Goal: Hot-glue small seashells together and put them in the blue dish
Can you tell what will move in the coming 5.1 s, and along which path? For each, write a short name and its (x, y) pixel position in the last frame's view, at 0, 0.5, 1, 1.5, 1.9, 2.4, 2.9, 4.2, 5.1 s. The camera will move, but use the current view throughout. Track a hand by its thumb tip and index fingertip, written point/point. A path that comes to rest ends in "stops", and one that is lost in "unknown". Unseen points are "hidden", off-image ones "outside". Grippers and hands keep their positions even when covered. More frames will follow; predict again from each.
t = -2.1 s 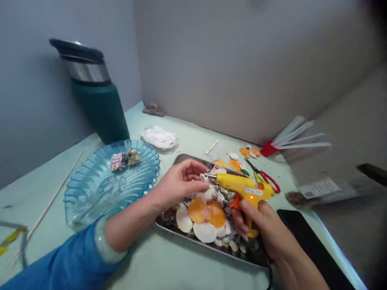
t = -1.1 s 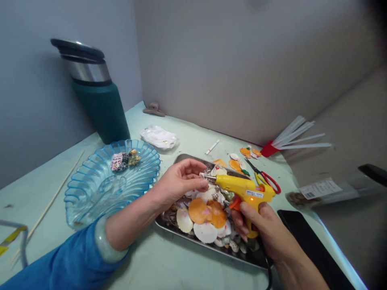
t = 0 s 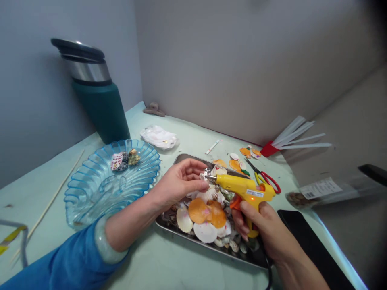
left hand: (212, 185)/(205, 170) (210, 183)/(205, 169) (213, 185)/(207, 172) (211, 182)/(205, 170) (212, 185)/(207, 172) (211, 181)/(203, 165) (209, 179)/(202, 170) (212, 180)/(204, 174) (208, 177)/(200, 173)

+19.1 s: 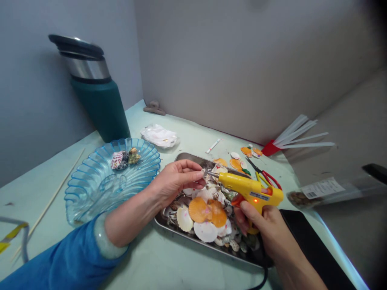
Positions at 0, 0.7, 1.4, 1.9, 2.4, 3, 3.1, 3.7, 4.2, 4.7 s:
yellow hot glue gun: (250, 190) (249, 191) (250, 191) (250, 192) (250, 191) (250, 192) (250, 192) (251, 197) (251, 202) (251, 202)
left hand: (207, 174)/(200, 171) (208, 177)/(202, 172) (207, 176)/(202, 172) (209, 176)/(203, 173) (209, 174)/(204, 174) (209, 173)/(204, 173) stops
right hand: (238, 201)/(243, 219) (236, 202)/(242, 220) (238, 202)/(242, 218) (237, 202)/(242, 218) (238, 201)/(243, 219) (238, 202)/(243, 219) (238, 203)/(244, 219) (237, 208)/(238, 211) (236, 211)/(238, 216) (235, 212)/(237, 218)

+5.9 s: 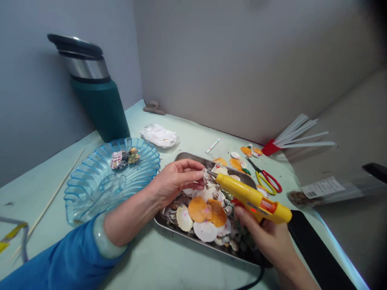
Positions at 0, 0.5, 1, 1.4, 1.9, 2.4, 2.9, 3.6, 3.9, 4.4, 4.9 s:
right hand: (235, 207)/(233, 203) (234, 207)/(235, 207) (236, 208)/(236, 207) (236, 208)/(237, 210) (236, 209)/(240, 209) (235, 208)/(240, 210) (234, 207)/(234, 205) (234, 207)/(233, 204) (235, 208)/(235, 207) (235, 208)/(233, 205) (235, 208)/(236, 208)

